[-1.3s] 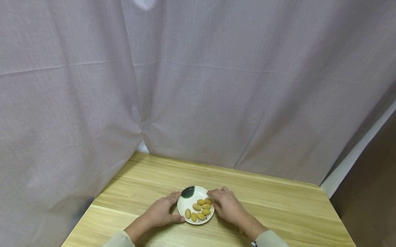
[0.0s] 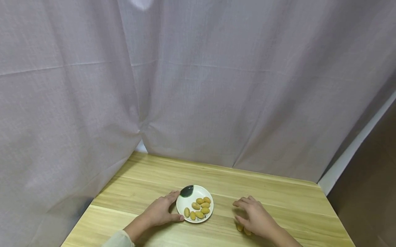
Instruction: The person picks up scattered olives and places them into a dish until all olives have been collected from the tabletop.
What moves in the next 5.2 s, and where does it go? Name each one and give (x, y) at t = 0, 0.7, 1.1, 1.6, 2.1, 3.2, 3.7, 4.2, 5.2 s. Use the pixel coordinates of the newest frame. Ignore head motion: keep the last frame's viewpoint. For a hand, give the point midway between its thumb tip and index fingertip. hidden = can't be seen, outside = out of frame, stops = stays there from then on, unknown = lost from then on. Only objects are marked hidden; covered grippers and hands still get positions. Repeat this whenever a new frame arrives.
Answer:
yellow olive: (239, 227) (240, 225) (240, 225) (237, 220) (228, 209) (213, 201) (206, 202) (197, 204) (189, 205)
right hand: (239, 211) (240, 224) (241, 228) (238, 220) (230, 208) (216, 202) (209, 202) (198, 204) (194, 205)

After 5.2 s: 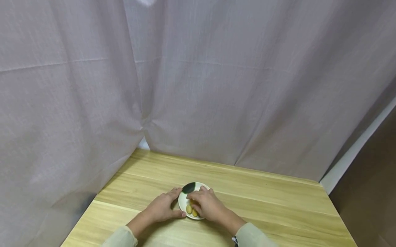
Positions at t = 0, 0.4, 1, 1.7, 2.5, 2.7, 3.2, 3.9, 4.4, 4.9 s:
yellow olive: hidden hidden hidden hidden (247, 225) (248, 225) (246, 222) (234, 211) (226, 206) (215, 200)
right hand: (196, 202) (197, 201) (211, 203) (238, 212) (249, 227) (249, 227) (247, 223) (236, 210) (228, 205) (218, 199)

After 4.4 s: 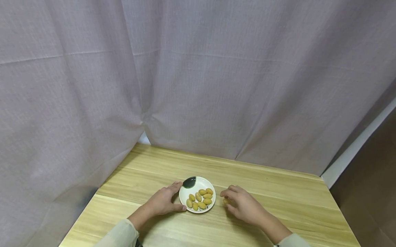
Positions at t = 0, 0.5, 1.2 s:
yellow olive: (226, 201) (216, 195) (207, 192)
right hand: (229, 199) (218, 194) (209, 190)

